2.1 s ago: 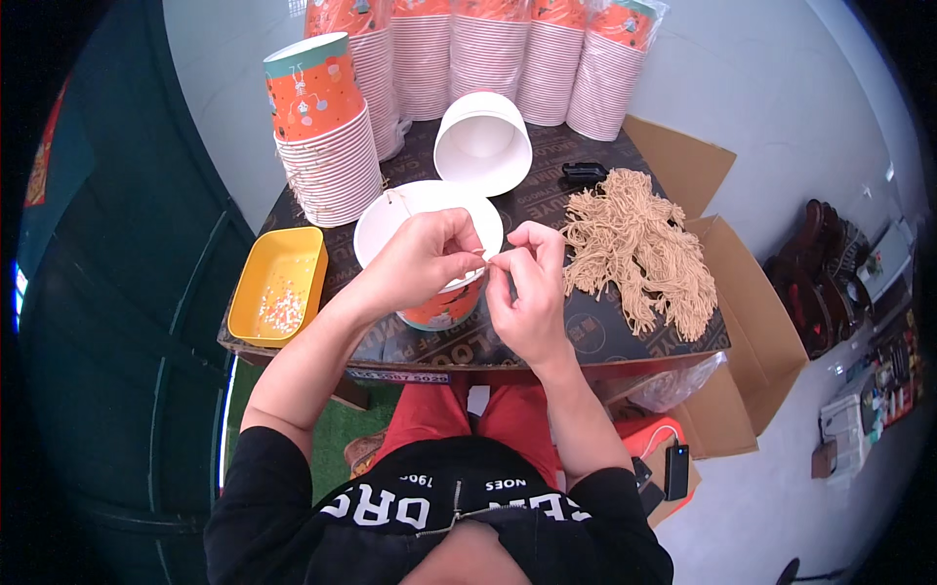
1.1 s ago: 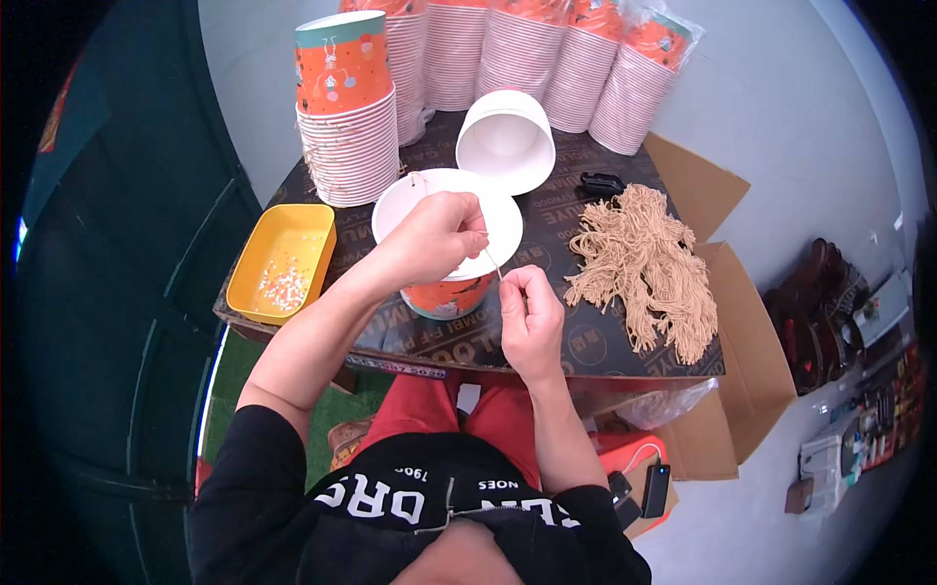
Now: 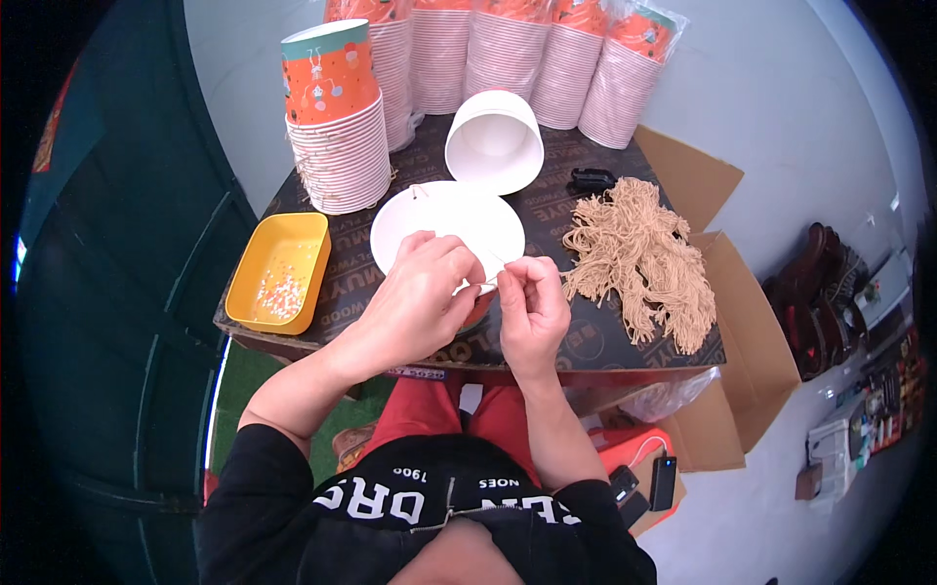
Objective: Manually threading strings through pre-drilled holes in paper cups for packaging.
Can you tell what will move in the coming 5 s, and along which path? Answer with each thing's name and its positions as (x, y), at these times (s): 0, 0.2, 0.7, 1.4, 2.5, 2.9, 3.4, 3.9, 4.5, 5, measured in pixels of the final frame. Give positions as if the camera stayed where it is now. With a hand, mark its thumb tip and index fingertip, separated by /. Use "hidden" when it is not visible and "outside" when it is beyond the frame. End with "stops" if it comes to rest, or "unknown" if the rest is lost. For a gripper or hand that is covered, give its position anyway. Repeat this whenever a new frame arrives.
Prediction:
orange paper cup: (448, 252) (448, 251) (447, 251) (452, 251) (462, 253) (461, 252) (459, 248) (309, 156) (191, 44) (284, 15)
tan string: (498, 268) (499, 269) (496, 264) (500, 265) (510, 291) (499, 304) (524, 288) (356, 254) (211, 119) hidden
left hand: (472, 291)/(469, 283) (471, 294)/(470, 289) (474, 281)/(474, 276) (474, 277)/(480, 272) (469, 281)/(469, 280) (458, 273)/(459, 277) (395, 228)/(371, 239) (237, 104)/(231, 109) (250, 23)/(249, 22) (350, 15)/(350, 14)
right hand: (499, 275)/(509, 276) (499, 275)/(510, 276) (497, 279)/(500, 272) (504, 280)/(501, 283) (509, 297)/(519, 293) (507, 310)/(514, 316) (550, 296)/(550, 279) (576, 301)/(566, 297) (567, 310)/(558, 309) (565, 316)/(554, 314)

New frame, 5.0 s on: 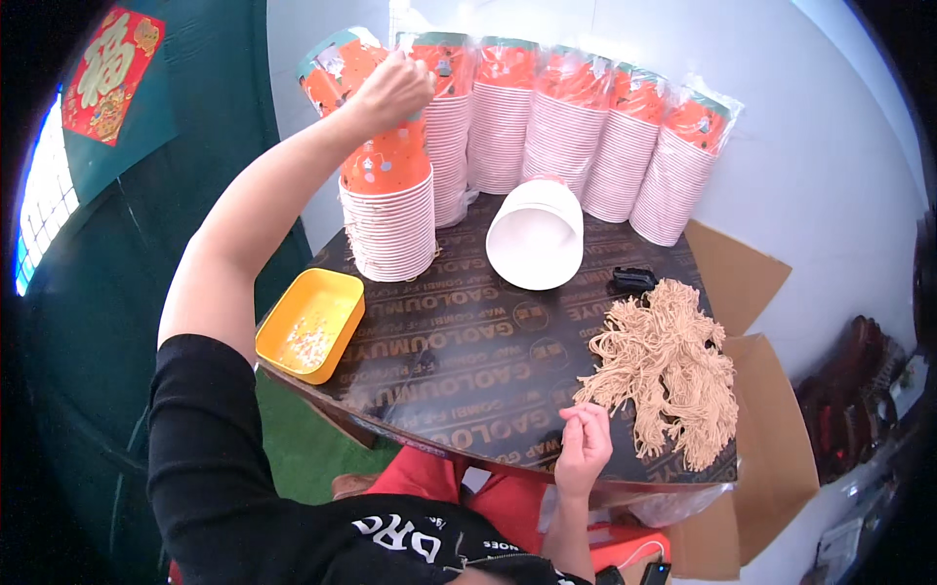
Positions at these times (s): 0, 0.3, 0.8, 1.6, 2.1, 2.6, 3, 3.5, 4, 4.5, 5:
orange paper cup: (346, 76) (373, 106) (383, 135) stops
left hand: (408, 87)/(407, 86) (435, 145)/(430, 143) (383, 113)/(384, 67) (470, 201)/(457, 159) (484, 273)/(478, 252) (478, 277)/(478, 268) stops
right hand: (574, 419)/(564, 415) (571, 420)/(562, 416) (565, 413)/(558, 411) (529, 373)/(527, 367) (538, 286)/(536, 279) (538, 293)/(533, 291) (537, 296)/(532, 295) (546, 273)/(552, 263) (560, 263)/(570, 255) (557, 257)/(566, 249) (554, 270)/(561, 262)

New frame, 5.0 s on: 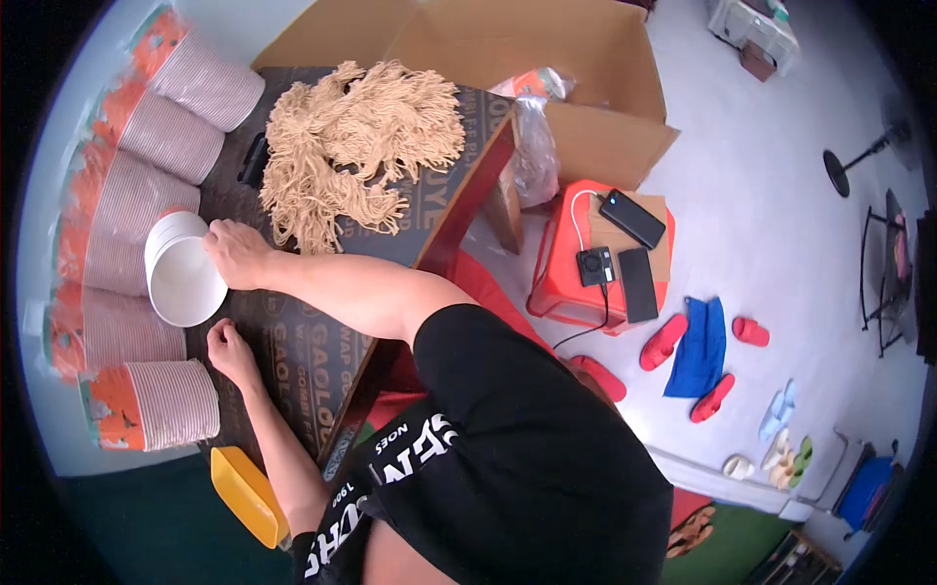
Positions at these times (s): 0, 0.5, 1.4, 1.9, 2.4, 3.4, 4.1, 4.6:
orange paper cup: (187, 279) (187, 279) (208, 280) (212, 281) (223, 287) (213, 362) (202, 354) (203, 351)
orange paper cup: hidden hidden (181, 264) (181, 269) (185, 266) (179, 296) (171, 307) (171, 307)
left hand: (223, 325)/(224, 322) (231, 322)/(215, 323) (219, 312)/(219, 319) (199, 332)/(207, 314) (203, 321)/(220, 305) (252, 347)/(182, 314) (239, 332)/(171, 326) (240, 328)/(171, 329)
right hand: (217, 259)/(213, 249) (233, 244)/(220, 233) (240, 234)/(246, 227) (244, 233)/(249, 228) (249, 239)/(256, 232) (214, 256)/(207, 258) (211, 306)/(218, 318) (213, 304)/(211, 312)

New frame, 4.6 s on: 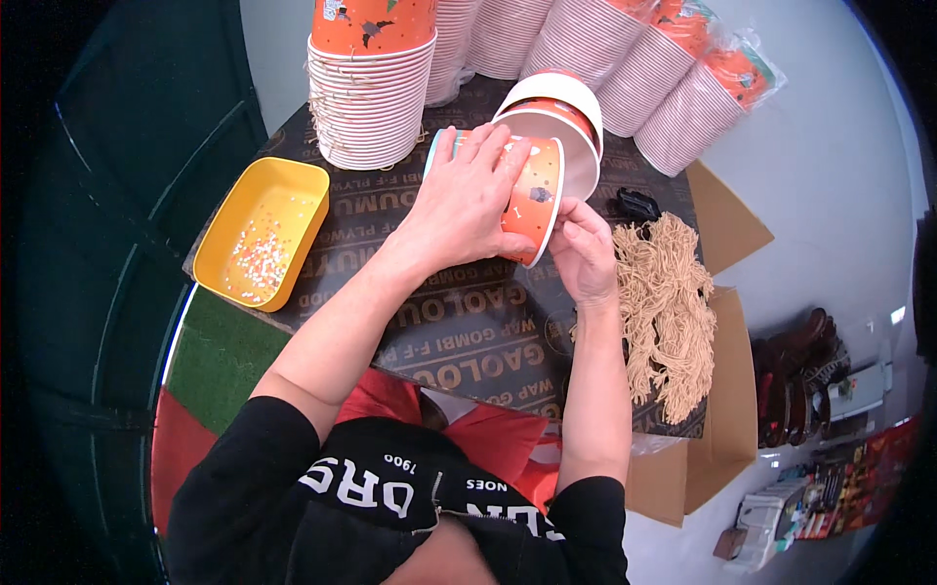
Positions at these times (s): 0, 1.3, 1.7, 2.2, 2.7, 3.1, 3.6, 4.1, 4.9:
orange paper cup: (498, 193) (506, 193) (491, 231) (466, 227) stops
tan string: hidden hidden hidden hidden hidden hidden (636, 301) (488, 356) (542, 324)
left hand: (523, 244)/(523, 143) (533, 237)/(530, 152) (480, 235)/(495, 217) (444, 278)/(448, 275) (427, 285)/(433, 266) (421, 291)/(426, 281) (438, 291)/(436, 282) (458, 321)/(466, 302) (444, 338)/(441, 335)
right hand: (569, 225)/(541, 204) (557, 210)/(544, 205) (515, 262)/(517, 250) (653, 335)/(657, 329) (647, 337)/(650, 326) (648, 307)/(648, 297) (639, 305)/(641, 304) (521, 338)/(527, 339) (624, 318)/(619, 323)

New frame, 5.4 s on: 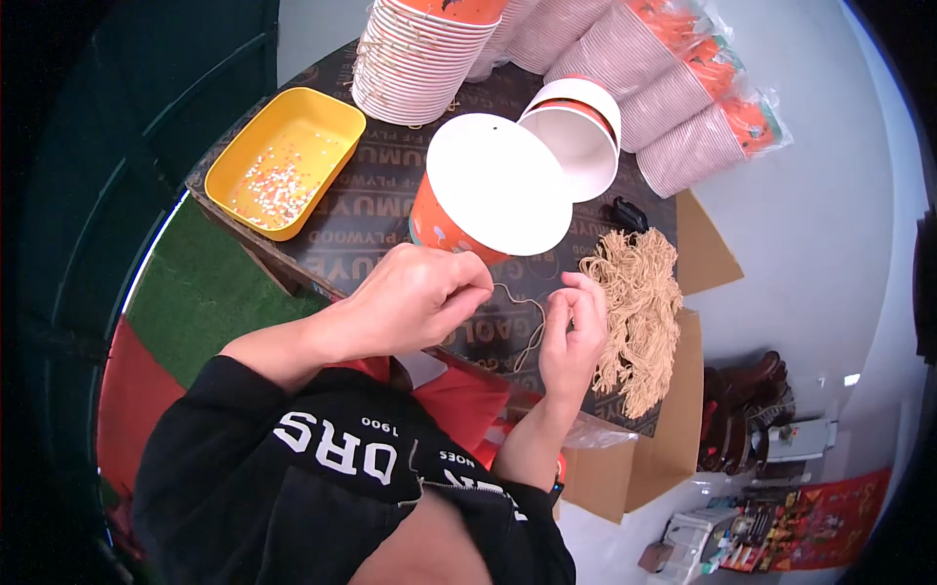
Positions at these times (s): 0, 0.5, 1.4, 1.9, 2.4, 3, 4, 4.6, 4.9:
orange paper cup: (490, 195) (490, 195) (490, 195) (490, 195) (490, 195) (490, 195) (491, 198) (484, 203) (496, 221)
tan string: (533, 312) (529, 307) (532, 313) (532, 314) (497, 310) (515, 271) (512, 257) (532, 273) (541, 289)
left hand: (481, 298)/(476, 294) (453, 274)/(449, 277) (486, 301)/(460, 307) (487, 304)/(461, 317) (473, 298)/(458, 293) (457, 282)/(449, 280) (497, 235)/(504, 233) (536, 250)/(521, 249) (556, 274)/(549, 279)
right hand: (558, 300)/(558, 300) (457, 317)/(458, 304) (477, 318)/(481, 325) (477, 315)/(481, 325) (488, 314)/(493, 322) (512, 278)/(509, 300) (507, 263)/(506, 281) (535, 279)/(531, 286) (542, 285)/(536, 292)

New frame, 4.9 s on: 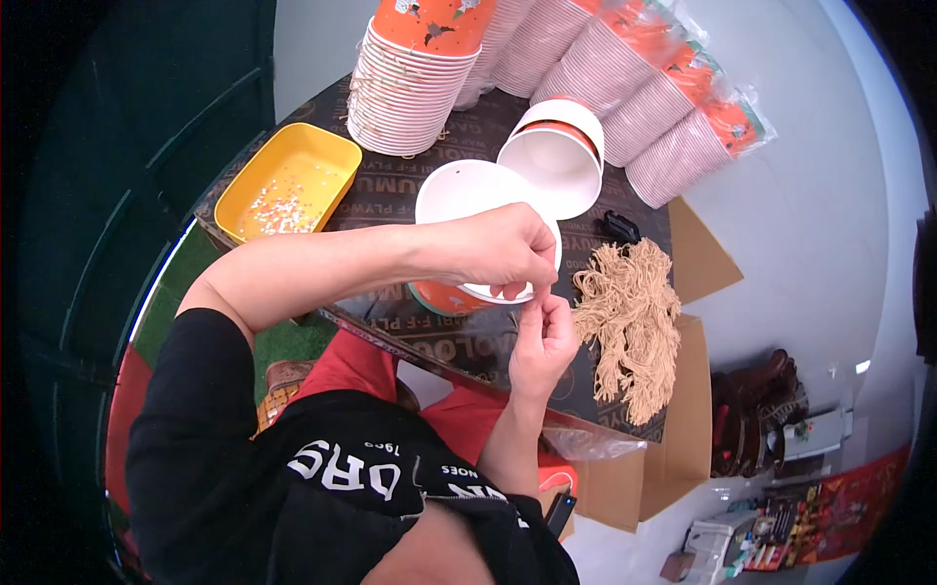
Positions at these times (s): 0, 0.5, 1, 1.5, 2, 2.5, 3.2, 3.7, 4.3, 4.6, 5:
tan string: (531, 301) (520, 327) (523, 320) (524, 318) (526, 318) (526, 317) (526, 320) (525, 323) (523, 325) (525, 322) (535, 303)
left hand: (543, 285)/(537, 291) (539, 298)/(539, 297) (542, 285)/(539, 285) (547, 288)/(541, 287) (545, 290)/(544, 290) (543, 287)/(542, 285) (534, 296)/(539, 287) (535, 273)/(542, 264) (545, 280)/(542, 271) (547, 276)/(539, 274) (543, 256)/(531, 255)
right hand: (533, 298)/(527, 305) (587, 289)/(584, 282) (567, 290)/(562, 277) (555, 290)/(556, 286) (554, 292)/(557, 284) (551, 296)/(555, 297) (554, 296)/(558, 287) (555, 289)/(554, 283) (549, 291)/(546, 285) (555, 290)/(554, 295) (542, 309)/(545, 309)

